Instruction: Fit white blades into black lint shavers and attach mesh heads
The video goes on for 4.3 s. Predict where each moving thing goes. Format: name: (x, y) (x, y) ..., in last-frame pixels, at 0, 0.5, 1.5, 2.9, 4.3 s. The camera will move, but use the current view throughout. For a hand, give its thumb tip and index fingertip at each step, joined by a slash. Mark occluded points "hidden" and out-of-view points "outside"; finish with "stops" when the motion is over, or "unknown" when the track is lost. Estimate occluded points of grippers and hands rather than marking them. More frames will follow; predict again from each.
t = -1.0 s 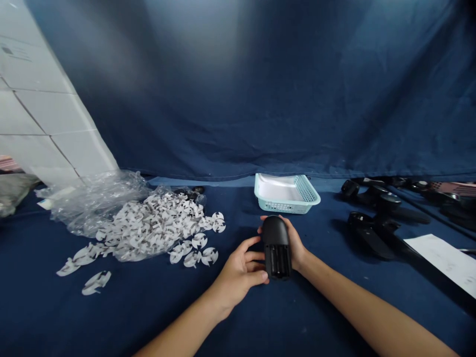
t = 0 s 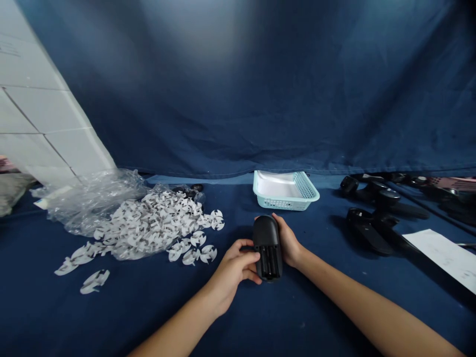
black lint shaver with silver-rimmed head: (268, 247) (265, 249) (268, 250) (272, 248) (241, 242)
left hand: (259, 255)/(257, 247) (268, 266)/(260, 246) (272, 270)/(262, 246) (269, 285)/(270, 250) (246, 243)/(252, 242)

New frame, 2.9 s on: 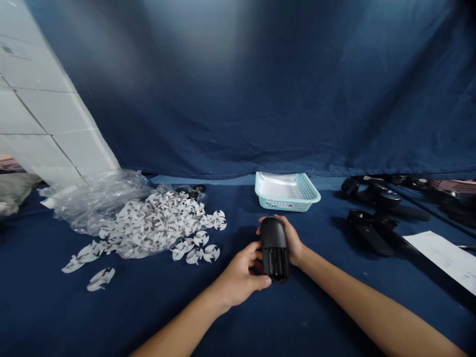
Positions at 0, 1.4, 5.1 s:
black lint shaver with silver-rimmed head: (274, 248) (244, 241) hidden
left hand: (271, 284)/(272, 249) (249, 242)/(255, 241) (244, 261)/(247, 264)
right hand: (273, 216)/(261, 221) (273, 211)/(261, 221) (377, 251)/(373, 233)

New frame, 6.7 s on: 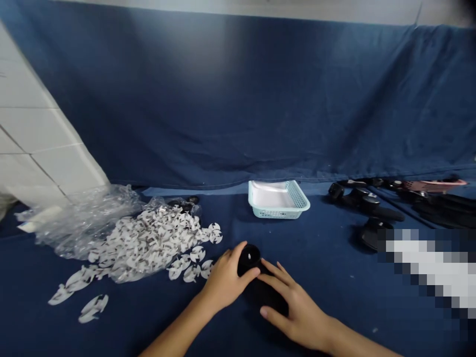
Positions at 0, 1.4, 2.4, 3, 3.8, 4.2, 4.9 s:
black lint shaver with open head: (260, 281) (267, 277) (265, 280) (269, 285) (277, 301) stops
left hand: (253, 269)/(246, 243) (230, 272)/(224, 271) (240, 287)/(237, 273) (256, 275)/(253, 252) (268, 312)/(261, 258) (265, 300)/(261, 257) (261, 287)/(262, 257)
right hand: (264, 322)/(255, 278) (274, 285)/(278, 265) (273, 288)/(275, 267) (278, 272)/(258, 282) (279, 277)/(260, 312) (280, 279)/(255, 301) (279, 282)/(252, 296)

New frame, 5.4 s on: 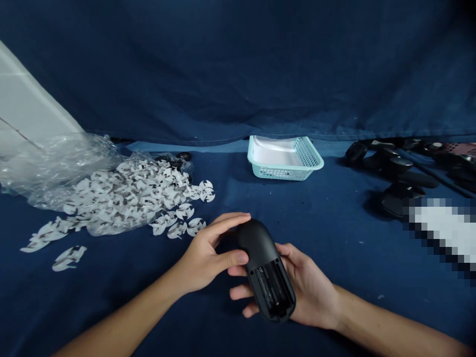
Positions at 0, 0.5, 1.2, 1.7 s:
black lint shaver with open head: (266, 269) (265, 266) (264, 253) (248, 255)
left hand: (249, 255)/(252, 219) (249, 258)/(251, 216) (244, 262)/(244, 210) (244, 239)/(241, 210)
right hand: (271, 245)/(235, 262) (270, 242)/(238, 257) (276, 239)/(249, 260) (260, 258)/(254, 241)

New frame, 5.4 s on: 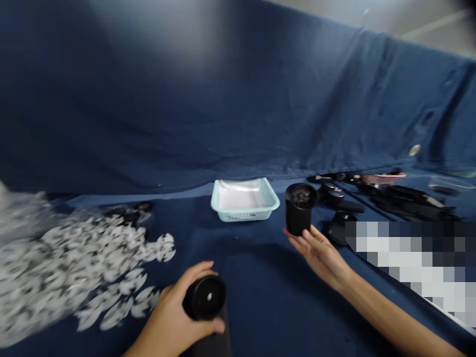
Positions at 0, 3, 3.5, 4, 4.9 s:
black lint shaver with open head: (209, 320) hidden hidden (203, 301) (201, 338)
black lint shaver with open head: (340, 229) (340, 229) (340, 229) (324, 231) (252, 327)
black lint shaver with shiny round head: (300, 209) (333, 195) (338, 198) stops
right hand: (303, 233)/(296, 222) (334, 200)/(336, 198) (335, 203)/(335, 200) (317, 224)/(321, 206) (236, 331)/(241, 276)

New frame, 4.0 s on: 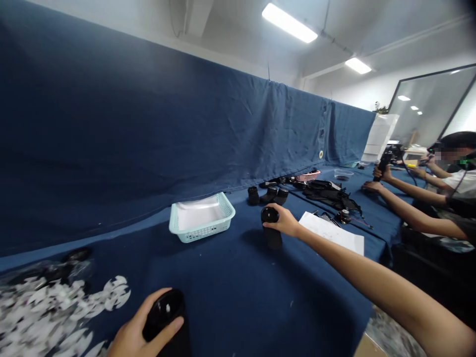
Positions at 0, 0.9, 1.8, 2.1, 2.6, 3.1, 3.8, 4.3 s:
black lint shaver with open head: (170, 328) outside outside outside outside outside outside outside
black lint shaver with open head: (271, 227) (218, 326) outside outside outside (220, 354) (223, 346) (218, 344)
left hand: (176, 312)/(171, 291) (183, 341)/(178, 294) (185, 348)/(182, 300) (188, 337)/(185, 304) (188, 344)/(182, 303) (186, 351)/(178, 299) (176, 330)/(174, 304) (163, 350)/(170, 300)
right hand: (265, 223)/(266, 208) (201, 332)/(202, 283) (195, 352)/(199, 306) (195, 345)/(202, 308) (197, 346)/(202, 303) (199, 344)/(204, 303) (206, 338)/(203, 286) (211, 318)/(205, 301)

